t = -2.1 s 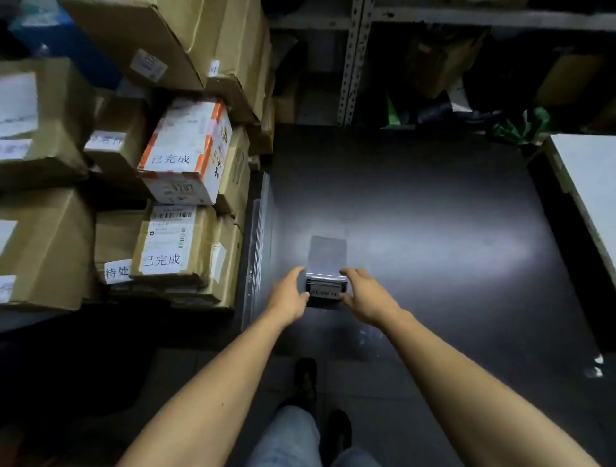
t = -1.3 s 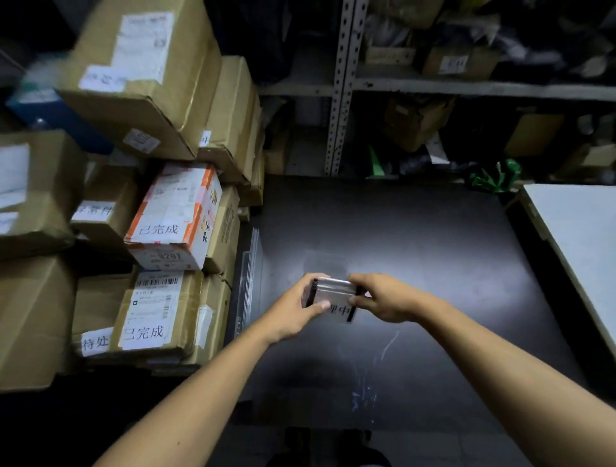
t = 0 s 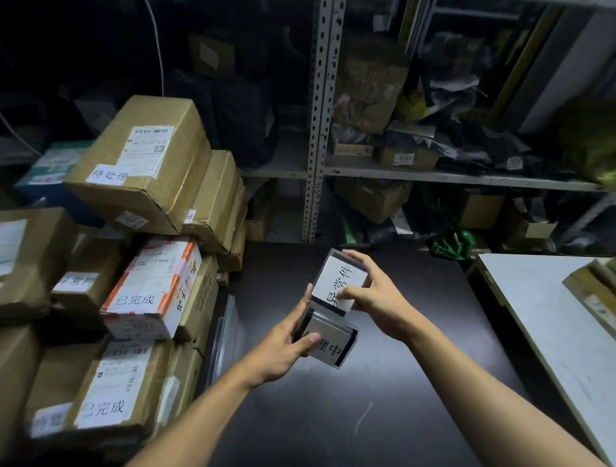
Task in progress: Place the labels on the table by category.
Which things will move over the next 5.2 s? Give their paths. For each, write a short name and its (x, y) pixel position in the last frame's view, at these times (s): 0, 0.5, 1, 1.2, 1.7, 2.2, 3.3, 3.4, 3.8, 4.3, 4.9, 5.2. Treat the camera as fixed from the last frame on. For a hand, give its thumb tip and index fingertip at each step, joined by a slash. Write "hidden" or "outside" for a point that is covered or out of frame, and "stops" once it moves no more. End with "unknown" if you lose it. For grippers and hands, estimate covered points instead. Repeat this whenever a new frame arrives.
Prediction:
label holder reading 处理中: (326, 339) (332, 339) (369, 281) (396, 268) (418, 243) (419, 246) (379, 287) (375, 286) (361, 269) (369, 251) (367, 251) (362, 249)
label holder reading 异常件: (340, 281) (351, 291) (432, 275) (447, 282) (438, 284) (437, 283) hidden hidden hidden (438, 283) stops
label holder reading 已完成: hidden hidden hidden hidden hidden hidden (395, 237) (397, 239) (412, 255) (389, 277) (378, 279) (374, 278)
left hand: (324, 334)/(313, 284) (328, 332)/(324, 289) (367, 278)/(366, 267) (396, 266)/(392, 254) (416, 241)/(413, 233) (417, 243)/(414, 236) (377, 281)/(363, 239) (374, 280)/(360, 239) (357, 266)/(357, 255) (367, 250)/(363, 241) (365, 251)/(361, 244) (359, 248)/(356, 240)
right hand: (336, 295)/(340, 254) (349, 290)/(354, 263) (440, 270)/(439, 258) (456, 278)/(454, 269) (450, 279)/(448, 275) (450, 276)/(442, 268) (406, 231)/(399, 229) (408, 231)/(402, 228) (420, 248)/(416, 246) (398, 273)/(392, 273) (386, 275)/(381, 276) (385, 253)/(379, 248)

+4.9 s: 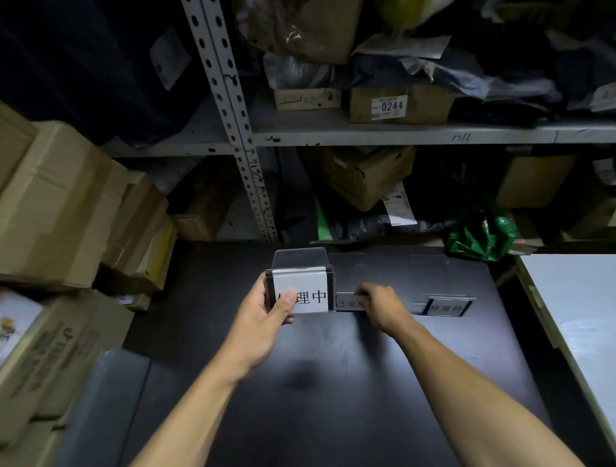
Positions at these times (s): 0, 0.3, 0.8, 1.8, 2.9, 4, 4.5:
label holder reading 处理中: (300, 291) (283, 292) (119, 363) outside (50, 336) (165, 285) (178, 293)
label holder reading 待处理: hidden hidden (184, 308) (80, 329) (209, 259) (251, 299) (255, 297)
left hand: (293, 293)/(293, 275) (273, 295)/(275, 273) (90, 371)/(84, 310) outside (17, 338)/(6, 287) (154, 279)/(148, 248) (162, 293)/(153, 277)
right hand: (365, 298)/(359, 296) (350, 276)/(343, 265) (169, 319)/(161, 316) (14, 382)/outside (203, 258)/(208, 251) (249, 278)/(250, 269) (193, 287)/(192, 282)

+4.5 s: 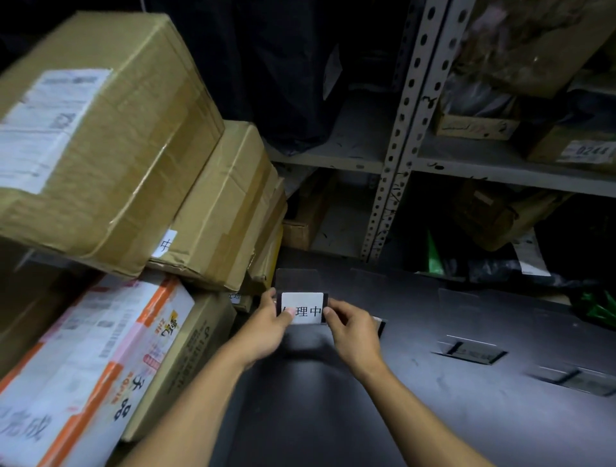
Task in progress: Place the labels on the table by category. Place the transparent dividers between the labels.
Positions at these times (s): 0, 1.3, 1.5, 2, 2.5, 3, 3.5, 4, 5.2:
label holder reading 处理中: (301, 308) (288, 309) stops
transparent plastic divider: hidden hidden hidden hidden hidden outside outside outside (297, 425)
left hand: (291, 306)/(276, 286) (280, 317)/(262, 293) (277, 318)/(254, 294) (271, 359)/(262, 322) outside outside outside outside (307, 461)/(321, 410)
right hand: (326, 308)/(321, 301) (304, 313)/(304, 305) (305, 315)/(304, 311) (285, 371)/(295, 352) outside outside outside outside (322, 366)/(311, 354)

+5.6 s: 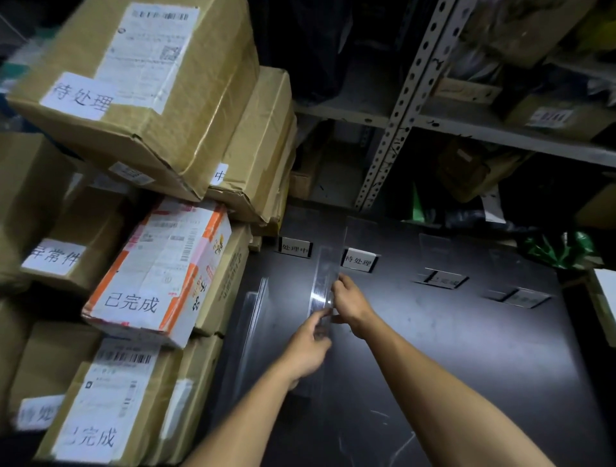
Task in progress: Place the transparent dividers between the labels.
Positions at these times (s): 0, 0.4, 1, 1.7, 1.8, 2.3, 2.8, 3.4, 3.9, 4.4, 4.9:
transparent plastic divider: hidden hidden hidden (247, 360) (247, 361) (239, 355) (298, 391) (305, 409) (305, 413) (306, 415) (300, 430)
left hand: (324, 341)/(333, 309) (328, 343)/(332, 311) (279, 327)/(285, 307) (229, 425)/(241, 398) (225, 413)/(236, 385) (209, 425)/(216, 369) (284, 465)/(291, 410) outside/(301, 424) outside/(306, 419) outside/(311, 419) (288, 438)/(297, 415)
right hand: (335, 283)/(326, 277) (334, 286)/(326, 282) (319, 291)/(326, 279) (227, 406)/(247, 367) (229, 400)/(248, 364) (261, 360)/(251, 373) (299, 385)/(296, 368) (305, 406)/(328, 383) (309, 405)/(325, 401) (317, 405)/(323, 386) (312, 386)/(328, 363)

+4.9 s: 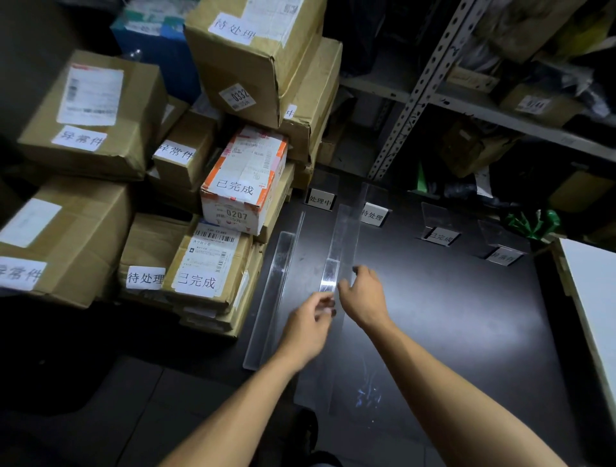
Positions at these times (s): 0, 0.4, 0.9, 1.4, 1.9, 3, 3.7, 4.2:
transparent plastic divider: hidden (277, 290) (288, 290) (291, 272) (343, 225) (426, 274) (425, 273) (430, 283)
left hand: (328, 310)/(336, 293) (289, 313)/(277, 278) (297, 313)/(300, 289) (293, 280)/(293, 254) (349, 242)/(350, 213) (438, 293)/(433, 264) (440, 285)/(424, 260) (392, 251)/(400, 238)
right hand: (344, 281)/(354, 270) (287, 291)/(294, 277) (294, 287)/(302, 277) (303, 287)/(296, 288) (358, 194)/(362, 180) (436, 253)/(430, 243) (432, 252)/(432, 243) (423, 239)/(429, 227)

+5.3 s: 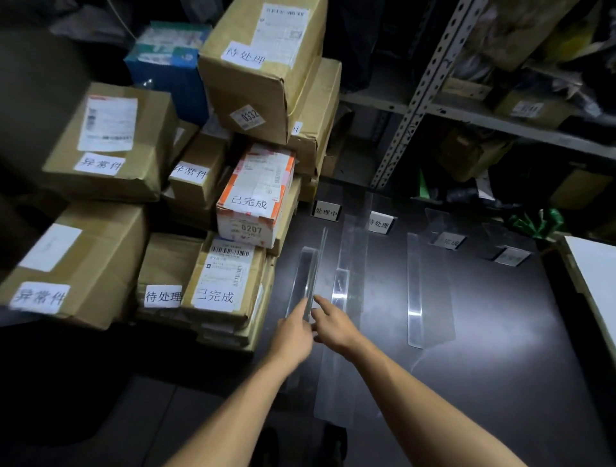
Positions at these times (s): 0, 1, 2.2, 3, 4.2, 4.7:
transparent plastic divider: (304, 303) (426, 335) (422, 373) stops
transparent plastic divider: hidden hidden hidden (325, 278) (345, 244) (523, 256)
left hand: (304, 318)/(303, 293) (456, 374)/(456, 334) (472, 417)/(448, 369) (326, 307)/(312, 277) (346, 271)/(345, 240) (552, 278)/(557, 244)
right hand: (314, 310)/(314, 294) (454, 320)/(442, 319) (452, 355)/(441, 334) (342, 299)/(342, 282) (370, 224)/(358, 235) (535, 234)/(531, 216)

